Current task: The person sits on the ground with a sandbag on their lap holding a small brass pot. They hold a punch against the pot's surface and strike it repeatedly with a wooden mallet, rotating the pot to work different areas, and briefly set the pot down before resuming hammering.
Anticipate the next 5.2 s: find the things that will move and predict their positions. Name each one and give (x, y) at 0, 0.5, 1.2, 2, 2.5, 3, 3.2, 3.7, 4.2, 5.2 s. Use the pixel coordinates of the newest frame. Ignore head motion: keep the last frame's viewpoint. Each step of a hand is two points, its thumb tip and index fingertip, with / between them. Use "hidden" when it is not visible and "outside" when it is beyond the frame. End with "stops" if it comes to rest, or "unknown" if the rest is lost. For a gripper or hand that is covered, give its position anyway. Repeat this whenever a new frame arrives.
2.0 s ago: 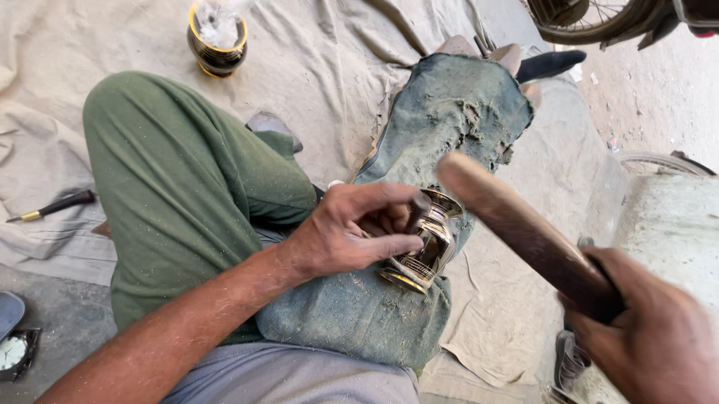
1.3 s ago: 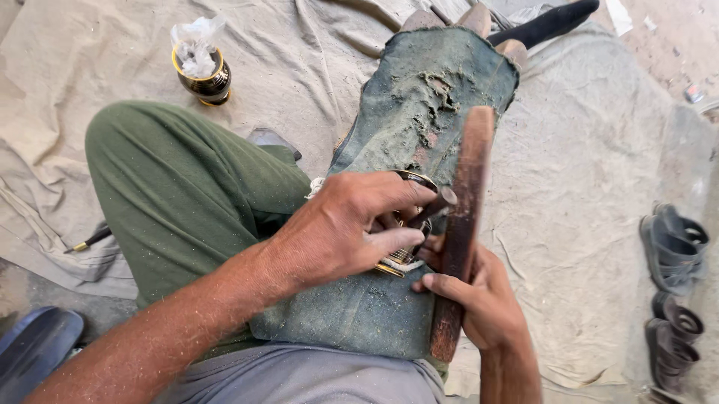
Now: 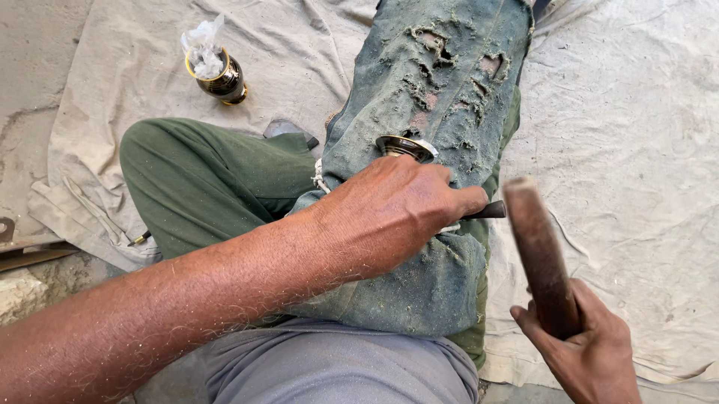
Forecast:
wooden mallet stick: (543, 260) (610, 250) (563, 243) (574, 237) (642, 227) (689, 185) outside (643, 212) outside (692, 170)
dark metal punch: (483, 211) (476, 210) (473, 209) (456, 204) (443, 197) (435, 189) (437, 190) (429, 186) (422, 182) (401, 172)
small black and brass pot: (404, 153) (406, 150) (408, 149) (408, 146) (408, 145) (408, 145) (409, 145) (408, 145) (408, 143) (403, 203)
left hand: (437, 210)/(469, 200) (437, 207)/(470, 197) (437, 208)/(470, 195) (430, 224)/(473, 188) (421, 229)/(463, 180) (414, 224)/(450, 169) (416, 224)/(451, 169) (412, 221)/(441, 163) (409, 221)/(432, 160) (395, 204)/(408, 147)
right hand: (520, 312)/(539, 298) (527, 303)/(547, 279) (537, 294)/(560, 270) (553, 293)/(585, 270) (566, 281)/(597, 258) (579, 281)/(613, 248) (596, 280)/(626, 248) (639, 282)/(671, 244) (650, 275)/(691, 255) (699, 259)/outside

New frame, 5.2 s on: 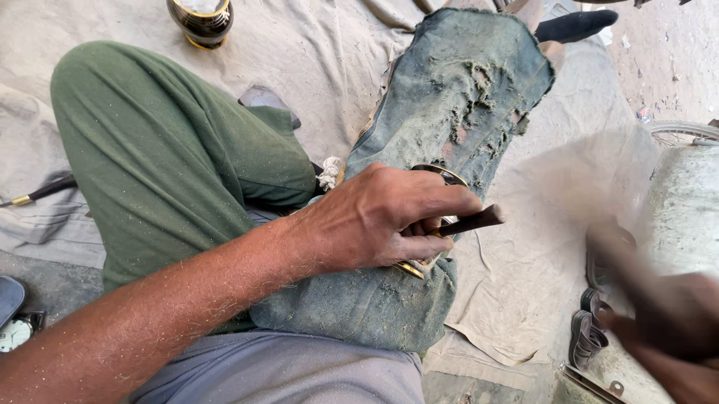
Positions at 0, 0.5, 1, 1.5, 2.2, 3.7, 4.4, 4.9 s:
wooden mallet stick: (612, 247) (456, 238) (467, 271) (452, 235) (461, 280) (639, 139) (542, 368) (598, 314)
dark metal punch: (465, 223) hidden hidden hidden (466, 203) (466, 188) (508, 275) (473, 197)
small black and brass pot: (422, 233) (415, 217) (415, 217) (415, 217) (418, 222) (431, 238) stops
left hand: (448, 249)/(481, 206) (421, 369)/(418, 357) outside/(451, 392) (494, 296)/(495, 277) (452, 242)/(461, 204) (462, 222)/(465, 187) (512, 267)/(498, 275) (469, 230)/(475, 190)
right hand: (605, 310)/(636, 304) (432, 264)/(434, 256) (438, 283)/(448, 264) (421, 262)/(445, 236) (429, 313)/(442, 296) (568, 258)/(592, 247) (469, 331)/(489, 333) (550, 312)/(585, 293)

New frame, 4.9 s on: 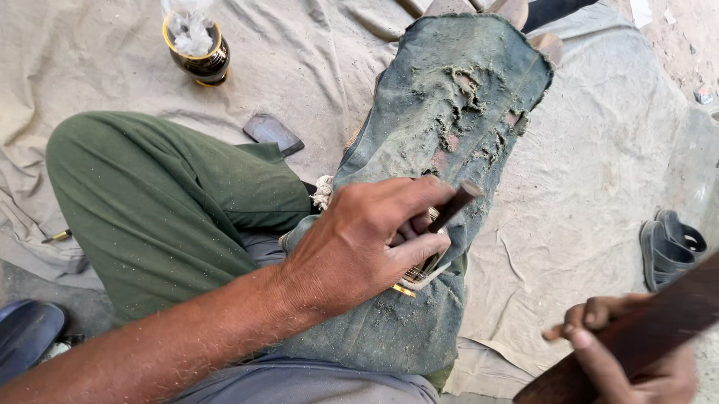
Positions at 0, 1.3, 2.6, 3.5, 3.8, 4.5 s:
wooden mallet stick: (635, 334) (650, 339) (612, 347) (628, 363) (636, 249) (563, 186)
dark metal punch: (449, 209) (504, 269) (504, 261) (486, 266) (470, 226) (441, 211)
small black and brass pot: (422, 260) hidden (407, 260) (405, 268) (414, 261) (421, 253)
left hand: (448, 245)/(450, 201) (495, 255)/(495, 261) (468, 278)/(508, 264) (457, 286)/(490, 269) (452, 254)/(476, 223) (433, 246)/(442, 196)
right hand: (576, 332)/(618, 309) (540, 338)/(563, 345) (500, 372)/(525, 375) (538, 375)/(563, 380) (608, 327)/(620, 314) (590, 239)/(606, 198)

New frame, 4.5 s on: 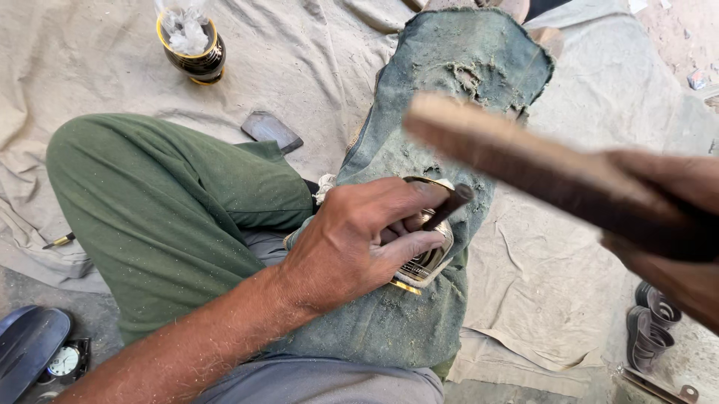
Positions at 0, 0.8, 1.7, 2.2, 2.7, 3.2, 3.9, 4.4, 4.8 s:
wooden mallet stick: (562, 180) (708, 219) (548, 326) (567, 290) (669, 144) (579, 187) (553, 176) (574, 151) (591, 237)
dark metal punch: (445, 210) (476, 187) (515, 267) (508, 250) (475, 192) (461, 196) (446, 205) (469, 195) (504, 210)
small black and brass pot: (425, 249) (417, 256) (408, 264) (410, 269) (429, 256) (428, 258) (438, 247) (437, 256) (421, 268)
left hand: (438, 244)/(447, 195) (476, 224)/(484, 185) (510, 269)/(513, 269) (490, 250)/(507, 244) (464, 224)/(475, 185) (456, 225)/(458, 181) (463, 220)/(446, 198) (469, 228)/(465, 188) (483, 243)/(498, 210)
right hand: (588, 231)/(603, 191) (627, 231)/(681, 177) (484, 343)/(504, 350) (521, 328)/(543, 323) (599, 242)/(621, 239) (615, 242)/(631, 232) (619, 195)/(639, 177) (600, 235)/(617, 191) (588, 294)/(611, 248)

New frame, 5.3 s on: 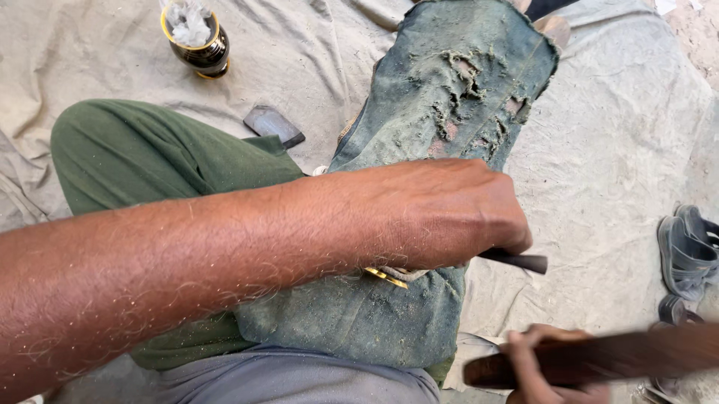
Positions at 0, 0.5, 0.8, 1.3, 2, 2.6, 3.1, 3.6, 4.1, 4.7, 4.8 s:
wooden mallet stick: (601, 359) (527, 337) (601, 324) (595, 180) (596, 218) (631, 276) (566, 391) (579, 386) (565, 396) (609, 340) (636, 312)
dark metal punch: (510, 259) (492, 288) (463, 193) (417, 199) (488, 214) (504, 238) (501, 284) (501, 303) (491, 312) (464, 173) (424, 158)
small black and brass pot: (391, 275) (386, 270) (414, 250) (423, 234) hidden hidden (387, 278) (415, 174) (387, 280) (392, 238) (392, 238)
left hand: (508, 246)/(481, 252) (485, 275)/(465, 275) (460, 232)/(476, 184) (435, 229)/(410, 203) (469, 247)/(481, 210) (471, 227)/(471, 235) (485, 274)/(485, 279) (504, 296)/(470, 284) (497, 301)/(472, 293) (463, 208)/(500, 163) (433, 203)/(430, 153)
right hand: (509, 340)/(527, 339) (469, 345)/(487, 342) (516, 333)/(551, 314) (657, 248)/(691, 196) (621, 292)/(631, 272) (571, 337)/(587, 327) (501, 389)/(509, 366) (481, 343)/(509, 342) (485, 344)/(514, 350) (498, 314)/(527, 317) (535, 303)/(586, 289)

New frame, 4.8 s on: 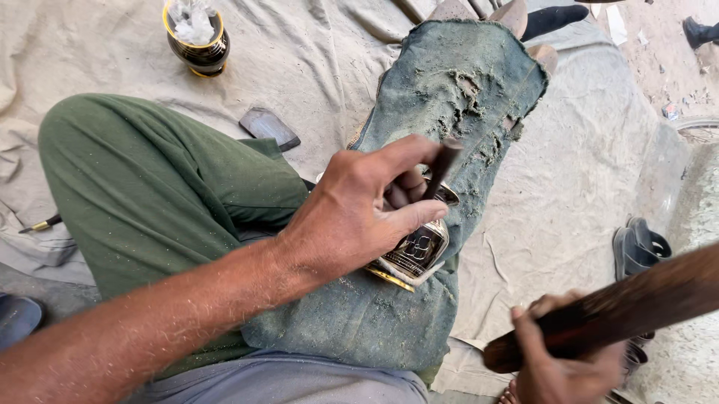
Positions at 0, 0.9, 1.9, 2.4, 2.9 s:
wooden mallet stick: (612, 314) (564, 156) (585, 320) (585, 328) (670, 383)
dark metal punch: (438, 172) (445, 174) (505, 250) (501, 252) (491, 217)
small black and brass pot: (416, 241) (422, 237) (405, 252) (402, 255) (406, 243)
left hand: (445, 213)/(444, 167) (446, 211)/(440, 171) (464, 265)/(524, 249) (469, 262)/(510, 255) (462, 247)/(514, 208)
right hand: (523, 307)/(569, 294) (612, 196)/(621, 155) (516, 349)/(552, 335) (532, 352)/(559, 347) (586, 353)/(611, 359)

